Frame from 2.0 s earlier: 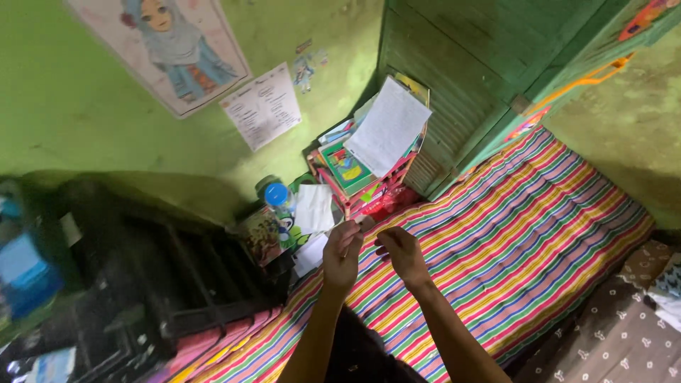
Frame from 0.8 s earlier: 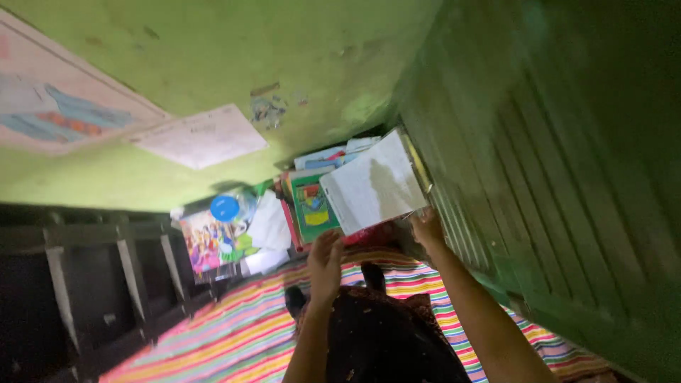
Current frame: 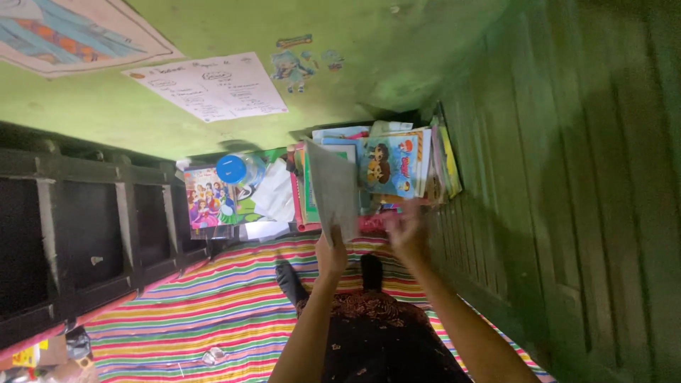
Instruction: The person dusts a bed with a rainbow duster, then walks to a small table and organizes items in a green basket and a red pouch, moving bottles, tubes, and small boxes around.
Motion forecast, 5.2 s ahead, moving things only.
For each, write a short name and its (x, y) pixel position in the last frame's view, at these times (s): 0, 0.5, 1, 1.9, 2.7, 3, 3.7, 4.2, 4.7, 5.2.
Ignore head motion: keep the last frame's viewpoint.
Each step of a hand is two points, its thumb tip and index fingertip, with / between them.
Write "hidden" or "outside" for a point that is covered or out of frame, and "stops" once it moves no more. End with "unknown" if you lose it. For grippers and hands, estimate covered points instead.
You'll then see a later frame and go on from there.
white sheet of paper: (333, 189) (337, 199) (351, 197) (386, 182) (393, 188) stops
clear jar with blue lid: (237, 169) (237, 169) (237, 169) (237, 169) (237, 169) (237, 169) (237, 169) (222, 201) (223, 197) (227, 196)
left hand: (336, 224)/(338, 229) (341, 229)/(344, 234) (353, 228)/(350, 223) (402, 226)/(386, 204) (250, 358)/(226, 350) (182, 379)/(157, 372) (144, 296)/(119, 302) (143, 280)/(125, 283) (147, 279)/(132, 280) (144, 289)/(129, 289)
right hand: (386, 216)/(400, 198) (406, 191)/(429, 183) (396, 190)/(412, 177) (393, 191)/(395, 171) (300, 244)/(307, 212) (215, 286)/(213, 259) (191, 230)/(161, 218) (198, 212)/(174, 198) (197, 217)/(160, 203) (203, 217)/(178, 200)

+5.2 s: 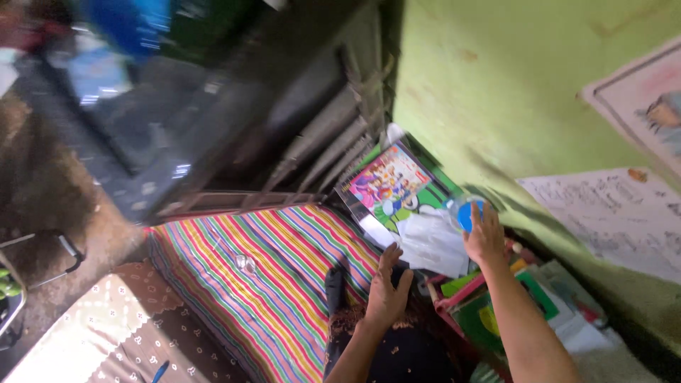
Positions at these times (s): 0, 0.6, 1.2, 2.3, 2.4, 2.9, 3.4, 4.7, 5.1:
clear jar with blue lid: (467, 215) (488, 238) stops
small blue and white plastic packet: (98, 72) (98, 72) (98, 72) outside outside outside outside outside outside
translucent blue plastic box: (128, 21) (128, 21) (128, 21) (128, 21) (128, 21) (128, 21) (128, 21) outside outside
left hand: (409, 273)/(393, 244) (264, 357)/(242, 316) (91, 327)/(73, 302) outside outside outside outside outside outside
right hand: (462, 233)/(473, 201) (370, 312)/(376, 291) (56, 320)/(80, 282) outside outside outside outside outside outside

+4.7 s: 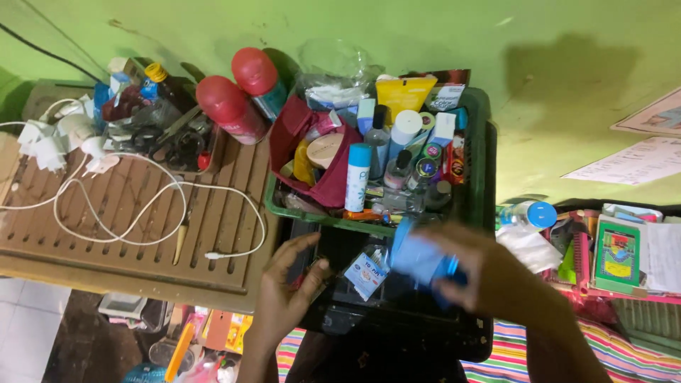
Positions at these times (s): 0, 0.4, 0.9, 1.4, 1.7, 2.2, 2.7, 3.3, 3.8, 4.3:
translucent blue plastic box: (422, 255) (401, 278) (406, 281) stops
dark red pouch of cosmetics: (313, 154) (313, 154) (318, 152) (306, 133) (207, 183) (190, 190) (212, 197) (218, 206) stops
white spray can with teal cap: (358, 178) (358, 178) (355, 176) (402, 157) (432, 156) (403, 179) (402, 210) (378, 231) (299, 217) (314, 188)
left hand: (325, 263)/(316, 237) (298, 248)/(285, 223) (312, 181)/(290, 175) (254, 171)/(244, 184) (151, 192)/(139, 216) (135, 216)/(111, 217) (241, 236)/(223, 225) (353, 257)/(337, 212) (327, 232)/(315, 212) (340, 202)/(330, 177)
right hand: (439, 275)/(427, 223) (394, 279)/(378, 231) (340, 191)/(358, 135) (377, 179)/(414, 130) (408, 172)/(454, 130) (380, 195)/(414, 150) (379, 231)/(404, 181) (372, 245)/(389, 195) (494, 122)/(492, 106) (465, 173)/(465, 153)

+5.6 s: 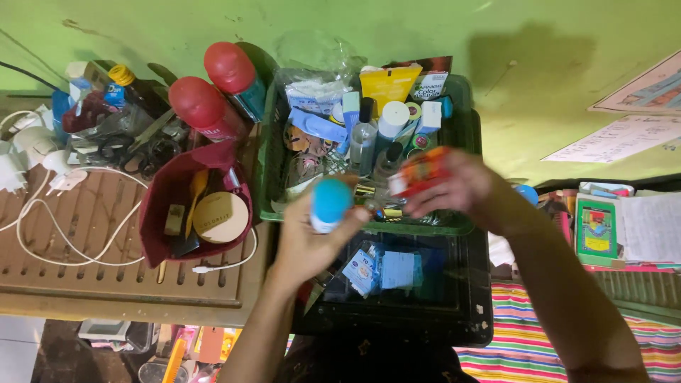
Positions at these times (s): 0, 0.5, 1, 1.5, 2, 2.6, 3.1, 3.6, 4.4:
white spray can with teal cap: (330, 205) (263, 207) (268, 206) (317, 199) (377, 189) (372, 212) (393, 212) stops
small red carton: (421, 172) (290, 185) (294, 185) (343, 180) (408, 180) (419, 214) stops
small orange and yellow carton: hidden hidden (402, 216) (419, 209) (424, 202) (424, 196) stops
clear bottle with purple cap: hidden hidden hidden hidden hidden (435, 165) (435, 165) (442, 151) (453, 129)
small glass bottle with light green round cap: (418, 160) (418, 160) (418, 160) (418, 160) (418, 160) (418, 160) (418, 160) (414, 175) (408, 179)
left hand: (358, 211)/(349, 188) (305, 202)/(289, 182) (307, 203)/(291, 183) (352, 200)/(333, 177) (409, 201)/(397, 176) (397, 233)/(386, 193) (365, 172)/(363, 185) (408, 189)/(403, 170) (376, 173)/(384, 176)
right hand: (441, 151)/(410, 165) (342, 223)/(340, 219) (398, 247)/(384, 214) (420, 226)/(415, 205) (418, 222)/(415, 192) (445, 195)/(436, 175) (442, 194)/(449, 180) (435, 176)/(444, 155) (461, 107)/(455, 94)

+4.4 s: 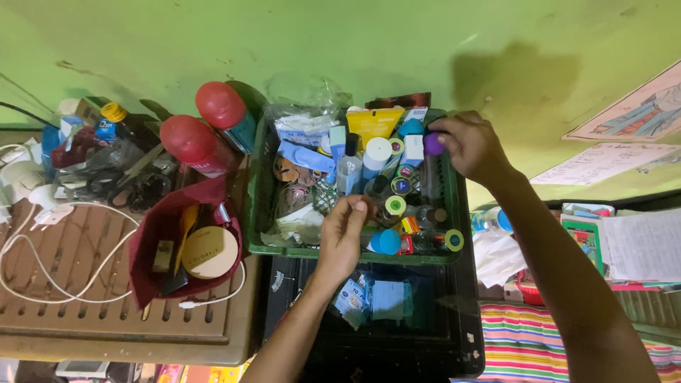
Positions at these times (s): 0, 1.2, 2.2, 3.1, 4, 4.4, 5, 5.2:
white spray can with teal cap: (381, 242) (381, 242) (381, 242) (381, 242) (379, 247) (457, 178) (428, 177) (426, 177)
clear bottle with purple cap: (433, 160) (408, 127) (415, 131) stops
slim light blue carton with white top: (414, 149) (414, 149) (428, 156) (412, 146) (415, 153) stops
left hand: (361, 204)/(370, 206) (358, 186)/(348, 168) (351, 187)/(333, 167) (353, 188)/(338, 170) (366, 188)/(336, 156) stops
right hand: (439, 139)/(433, 127) (420, 115)/(418, 111) (444, 141)/(447, 130) (420, 168)/(417, 120) (383, 265)/(398, 236) (461, 191)/(486, 160) (429, 185)/(435, 155) (432, 195)/(441, 150)

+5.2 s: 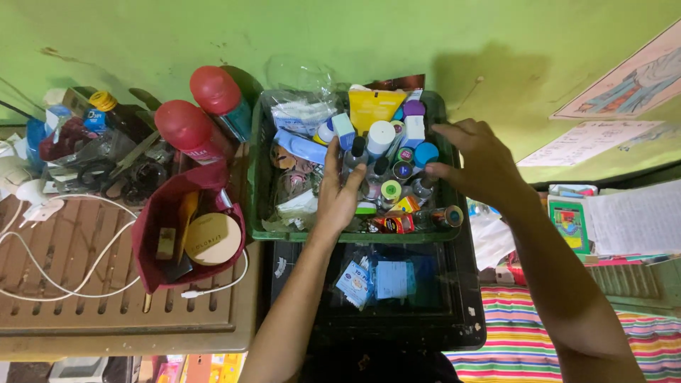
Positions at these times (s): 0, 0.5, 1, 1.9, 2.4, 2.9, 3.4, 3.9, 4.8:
small glass bottle with light green round cap: (390, 190) (390, 190) (379, 196) (357, 207) (362, 203) (387, 188) (396, 181) (407, 180) (407, 180)
glass bottle with yellow-rimmed dark cap: (441, 217) (429, 218) (392, 197) (388, 195) (409, 188) (432, 181) (441, 175) stops
left hand: (361, 168)/(334, 137) (360, 167)/(337, 137) (359, 165)/(336, 136) (364, 216)/(345, 198) (366, 217)/(360, 198) (399, 200)/(381, 193) (395, 204)/(387, 202) (393, 216)/(387, 212) (343, 225)/(340, 215)
right hand: (429, 174)/(436, 130) (431, 215)/(436, 197) (429, 196)/(417, 173) (410, 212)/(396, 206) (425, 217)/(425, 211) (433, 216)/(437, 208) (408, 215)/(412, 197) (409, 217)/(404, 204) (362, 300)/(347, 246)

